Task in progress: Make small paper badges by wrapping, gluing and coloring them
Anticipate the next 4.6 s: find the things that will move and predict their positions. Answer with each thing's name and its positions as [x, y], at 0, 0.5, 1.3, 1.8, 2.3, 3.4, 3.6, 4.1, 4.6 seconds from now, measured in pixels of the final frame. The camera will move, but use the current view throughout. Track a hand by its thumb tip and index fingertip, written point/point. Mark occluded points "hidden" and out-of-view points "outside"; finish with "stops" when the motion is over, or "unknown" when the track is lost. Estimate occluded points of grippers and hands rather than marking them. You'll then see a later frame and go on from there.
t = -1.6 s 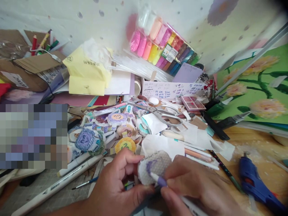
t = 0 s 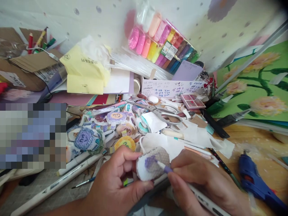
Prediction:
white marker with purple tip: [202, 199] [201, 199] [202, 200] [202, 201] [203, 203] [210, 196] [205, 201] [204, 201] [210, 196]
left hand: [154, 183]/[143, 165] [153, 182]/[143, 164] [152, 178]/[142, 162] [151, 178]/[141, 162] [150, 179]/[140, 163] [153, 179]/[145, 163] [155, 178]/[143, 163] [156, 181]/[144, 164] [156, 181]/[145, 165]
right hand: [170, 183]/[171, 190] [172, 184]/[173, 192] [173, 183]/[175, 191] [175, 179]/[178, 189] [175, 177]/[178, 188] [177, 174]/[179, 183] [177, 177]/[177, 184] [175, 175]/[178, 184] [177, 168]/[179, 179]

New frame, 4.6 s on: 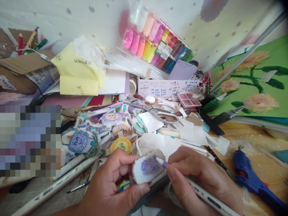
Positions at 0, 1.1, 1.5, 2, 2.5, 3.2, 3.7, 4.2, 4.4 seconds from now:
white marker with purple tip: [203, 194] [194, 199] [191, 204] [210, 197] [191, 203] [201, 204] [206, 203] [212, 199] [216, 192]
left hand: [151, 182]/[140, 166] [151, 186]/[141, 171] [151, 186]/[141, 171] [151, 187]/[142, 170] [152, 188]/[141, 174] [151, 183]/[141, 168] [151, 182]/[139, 167] stops
right hand: [173, 168]/[173, 179] [162, 181]/[165, 187] [160, 187]/[164, 199] [174, 176]/[180, 193] [161, 183]/[163, 192] [169, 181]/[174, 200] [171, 177]/[177, 195] [174, 174]/[179, 192] [176, 166]/[183, 182]

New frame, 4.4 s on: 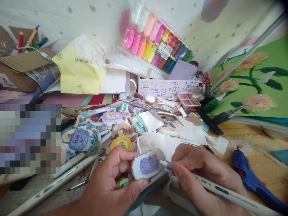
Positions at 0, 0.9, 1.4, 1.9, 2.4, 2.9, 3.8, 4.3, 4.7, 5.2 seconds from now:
white paper badge with purple center: [148, 164] [148, 164] [149, 167] [148, 165] [150, 170] [151, 170] [151, 168] stops
white marker with purple tip: [215, 188] [214, 193] [214, 191] [212, 195] [211, 191] [194, 204] [193, 201] [194, 201] [207, 194] [210, 198]
left hand: [151, 178]/[138, 164] [148, 176]/[135, 163] [148, 180]/[138, 166] [147, 178]/[135, 163] [148, 183]/[140, 168] [150, 182]/[141, 169] [149, 182]/[142, 169] [150, 183]/[141, 169] [149, 181]/[139, 167] [148, 181]/[137, 166]
right hand: [175, 164]/[182, 179] [176, 169]/[183, 189] [177, 165]/[182, 181] [178, 171]/[185, 191] [176, 167]/[181, 181] [166, 184]/[167, 193] [170, 178]/[170, 188] [167, 176]/[167, 184] [173, 166]/[175, 178] [176, 171]/[182, 191]

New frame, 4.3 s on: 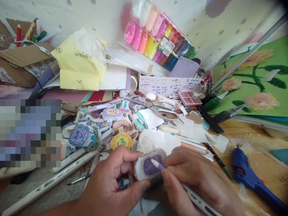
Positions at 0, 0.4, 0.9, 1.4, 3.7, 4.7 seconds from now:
white paper badge with purple center: [150, 164] [150, 163] [149, 163] [148, 161] [149, 159] [148, 182]
white marker with purple tip: [194, 197] [207, 190] [210, 194] [199, 195] [188, 187] [180, 214]
left hand: [150, 179]/[141, 165] [149, 177]/[139, 163] [148, 177]/[137, 163] [149, 177]/[136, 162] [148, 173]/[138, 160] unknown
right hand: [167, 172]/[167, 180] [173, 163]/[175, 174] [176, 167]/[182, 186] [172, 169]/[174, 182] [168, 172]/[166, 181] [147, 192]/[147, 169]

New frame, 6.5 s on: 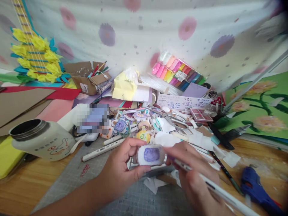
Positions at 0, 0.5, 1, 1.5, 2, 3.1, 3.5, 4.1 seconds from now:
white paper badge with purple center: [151, 155] [150, 154] [150, 155] [149, 155] [149, 154] [147, 151] hidden hidden
white marker with purple tip: [179, 181] [189, 189] [189, 189] [178, 190] [175, 191] [177, 191] [171, 188] [171, 169]
small white marker cap: hidden hidden hidden hidden hidden hidden [132, 147] [128, 157]
left hand: [150, 167]/[144, 149] [147, 166]/[143, 147] [147, 166]/[143, 149] [147, 166]/[142, 149] [147, 165]/[143, 147] [148, 157]/[139, 142] [131, 134]/[132, 136] [128, 133]/[134, 136]

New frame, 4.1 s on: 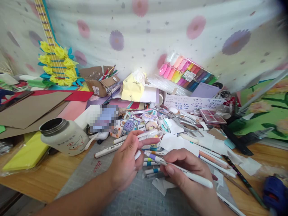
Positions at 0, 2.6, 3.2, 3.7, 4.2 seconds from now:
white paper badge with purple center: hidden hidden hidden [150, 142] [161, 167]
white marker with purple tip: [180, 170] [214, 189] stops
blue hot glue gun: [276, 194] outside outside outside outside
right hand: [166, 168]/[167, 165] outside outside [234, 141]/[236, 137] [199, 132]/[198, 129]

